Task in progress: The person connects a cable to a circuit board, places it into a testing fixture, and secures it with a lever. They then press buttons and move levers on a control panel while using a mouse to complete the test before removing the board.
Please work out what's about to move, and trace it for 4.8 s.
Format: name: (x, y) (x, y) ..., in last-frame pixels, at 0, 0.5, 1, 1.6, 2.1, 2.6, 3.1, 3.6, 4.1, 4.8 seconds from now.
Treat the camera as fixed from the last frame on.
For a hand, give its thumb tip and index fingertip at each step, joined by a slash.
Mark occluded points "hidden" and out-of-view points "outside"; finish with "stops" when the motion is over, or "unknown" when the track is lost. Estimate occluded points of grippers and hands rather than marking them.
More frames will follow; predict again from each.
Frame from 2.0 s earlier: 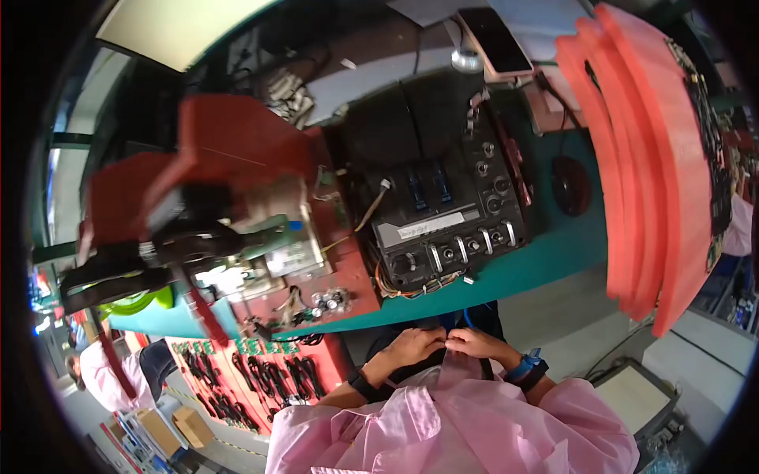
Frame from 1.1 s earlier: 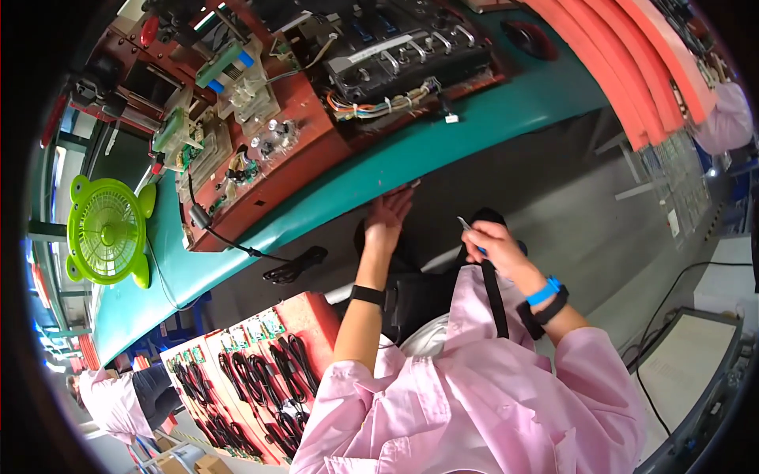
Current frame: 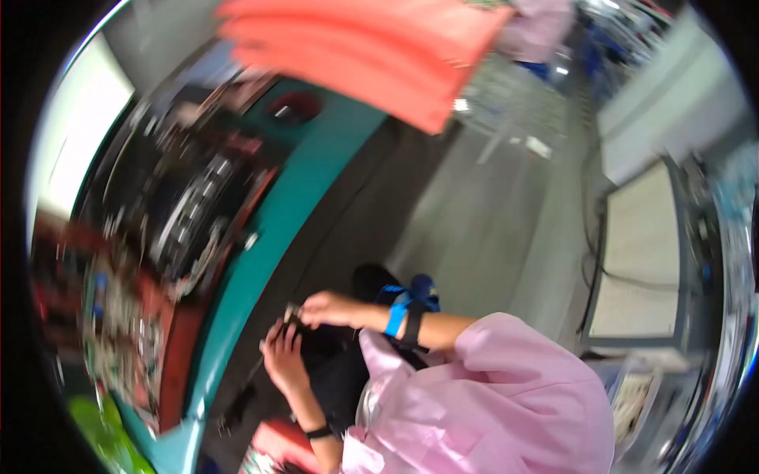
green circuit board with bundled black USB cable: (235, 411) (235, 411) (225, 427) outside outside (199, 462) (218, 463) (218, 463) (218, 458) (222, 454)
left hand: (263, 342)/(276, 323) (236, 387)/(231, 378) (232, 416)/(228, 406) (196, 441)/(197, 434) (176, 433)/(188, 426) (183, 431)/(184, 428) (185, 433)/(181, 437) (175, 426)/(174, 437) (151, 405)/(153, 410) (153, 400)/(155, 410)
right hand: (305, 315)/(308, 318) (319, 330)/(324, 327) (283, 378)/(282, 371) (220, 367)/(223, 366) (217, 357)/(221, 360) unknown

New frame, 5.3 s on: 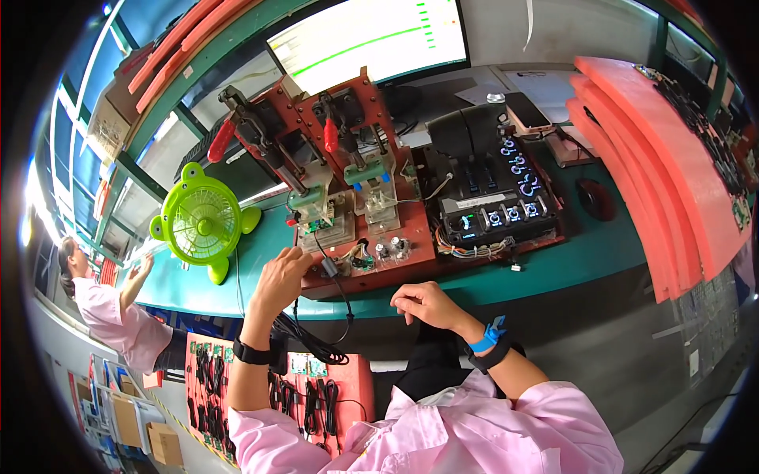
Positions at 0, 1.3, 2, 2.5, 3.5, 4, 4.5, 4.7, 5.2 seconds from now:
green circuit board with bundled black USB cable: (314, 341) (315, 341) (304, 334) (304, 334) (304, 334) (304, 334) (304, 334) (325, 352) (366, 307)
left hand: (305, 269)/(307, 267) (313, 267)/(310, 265) (425, 310)/(409, 320) (441, 295)/(427, 308) (439, 295)/(424, 308) (435, 292)/(420, 306) (367, 311)/(361, 319) (296, 303)/(288, 310) (237, 195)/(207, 160)
right hand: (397, 301)/(396, 306) (416, 301)/(417, 300) (506, 213)/(499, 206) (511, 214)/(512, 208) (541, 203)/(528, 164) (533, 208)/(521, 192) (531, 222)/(526, 216) (473, 282)/(475, 285) (372, 318)/(363, 293)

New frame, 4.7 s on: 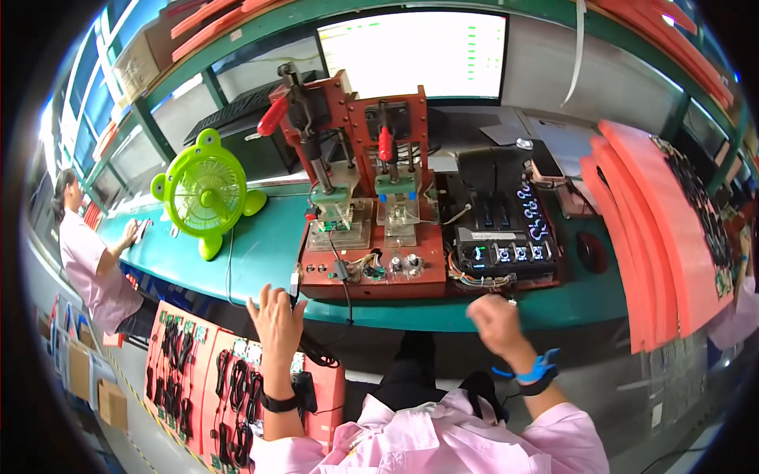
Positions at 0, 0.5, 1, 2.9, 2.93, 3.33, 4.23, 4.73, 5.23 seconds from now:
green circuit board with bundled black USB cable: (315, 351) (362, 314) (360, 359) (274, 228) (280, 222) (280, 229) (266, 230) stops
green circuit board with bundled black USB cable: hidden hidden hidden hidden hidden hidden (711, 249) (713, 252) (707, 205)
red-handled toggle clamp lever: (273, 116) (273, 116) (288, 58) hidden hidden hidden (263, 54) (263, 54) hidden
left hand: (296, 297)/(286, 303) (272, 176)/(251, 132) (287, 40)/(265, 53) (246, 271)/(236, 277) (249, 267)/(238, 271) (258, 287)/(252, 283) (244, 293)/(235, 287) (242, 308)/(236, 304) (223, 301)/(221, 294)
right hand: (472, 308)/(473, 310) (367, 326)/(363, 300) (361, 350)/(348, 306) (269, 210)/(268, 194) (270, 210)/(272, 196) (326, 269)/(319, 245) (711, 262)/(716, 259) (713, 267)/(715, 267) (704, 168)/(696, 139)

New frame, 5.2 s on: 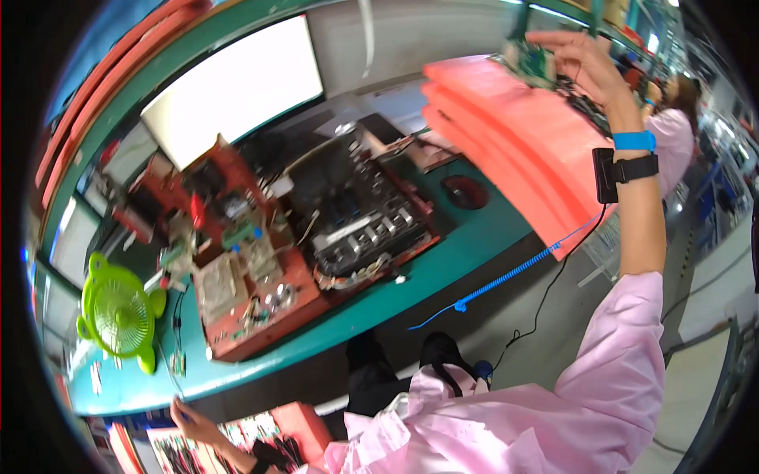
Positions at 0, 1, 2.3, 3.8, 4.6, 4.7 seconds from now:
green circuit board with bundled black USB cable: (572, 90) (295, 364) (280, 362) (293, 395) (313, 396) (312, 395)
red-handled toggle clamp lever: hidden hidden hidden hidden (124, 159) (143, 189)
left hand: (181, 403)/(177, 398) (260, 376)/(229, 344) (210, 282)/(203, 268) (217, 284)/(208, 264) (92, 138)/(96, 150) (113, 191)/(114, 199)
right hand: (550, 55)/(529, 32) (322, 379)/(311, 367) unknown

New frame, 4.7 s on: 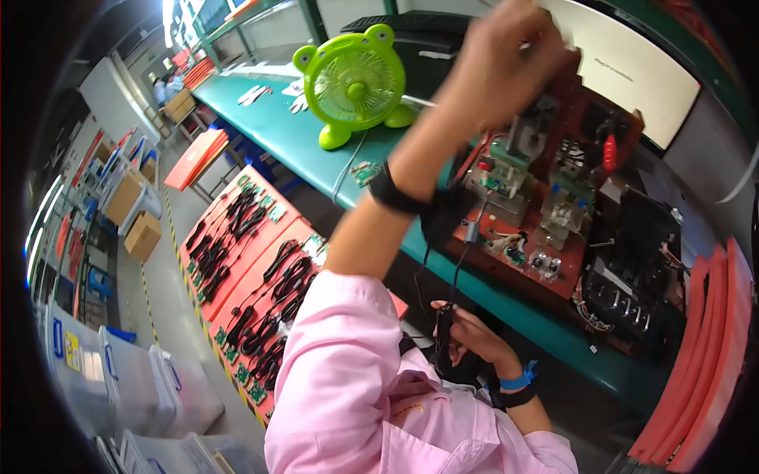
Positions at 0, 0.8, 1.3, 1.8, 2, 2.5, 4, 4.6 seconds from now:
green circuit board with bundled black USB cable: (444, 332) (408, 303) (401, 299) (405, 295) (406, 293) (397, 281) (396, 269) (397, 273)
left hand: (565, 23)/(548, 25) (390, 273)/(384, 246) (398, 265)/(394, 252) (414, 241)/(408, 231) (413, 241)/(404, 231) (415, 220)/(409, 207) (438, 207)/(440, 208) (453, 211)/(449, 210)
right hand: (445, 324)/(434, 316) (415, 318)/(412, 296) (408, 302)/(402, 294) (463, 287)/(464, 288) (472, 286)/(468, 289) (468, 276)/(461, 280) stops

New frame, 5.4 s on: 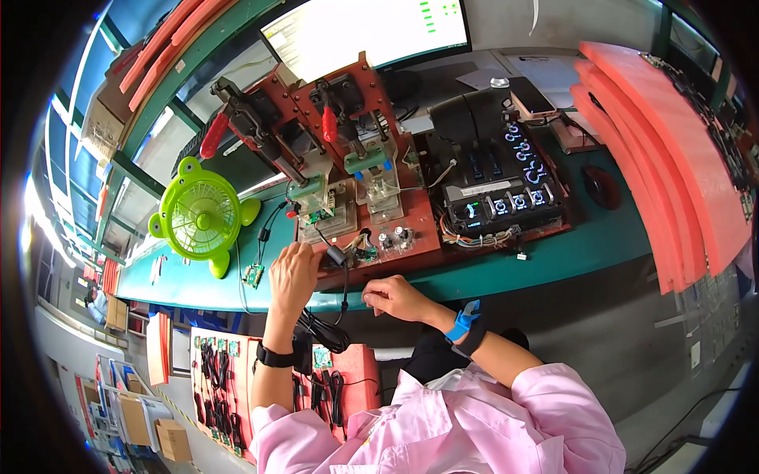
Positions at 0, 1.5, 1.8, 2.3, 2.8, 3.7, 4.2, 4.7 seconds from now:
left hand: (318, 256)/(310, 258) (435, 275)/(427, 282) (441, 277)/(432, 284) (448, 279)/(440, 284) (447, 277)/(438, 284) (441, 274)/(432, 283) (441, 281)/(432, 286) (218, 176)/(216, 171)
right hand: (365, 299)/(367, 303) (486, 198)/(486, 193) (509, 212)/(510, 207) (528, 197)/(540, 192) (541, 166)/(546, 160) (546, 191)/(544, 189) (540, 204)/(532, 195) (526, 201)/(522, 195)

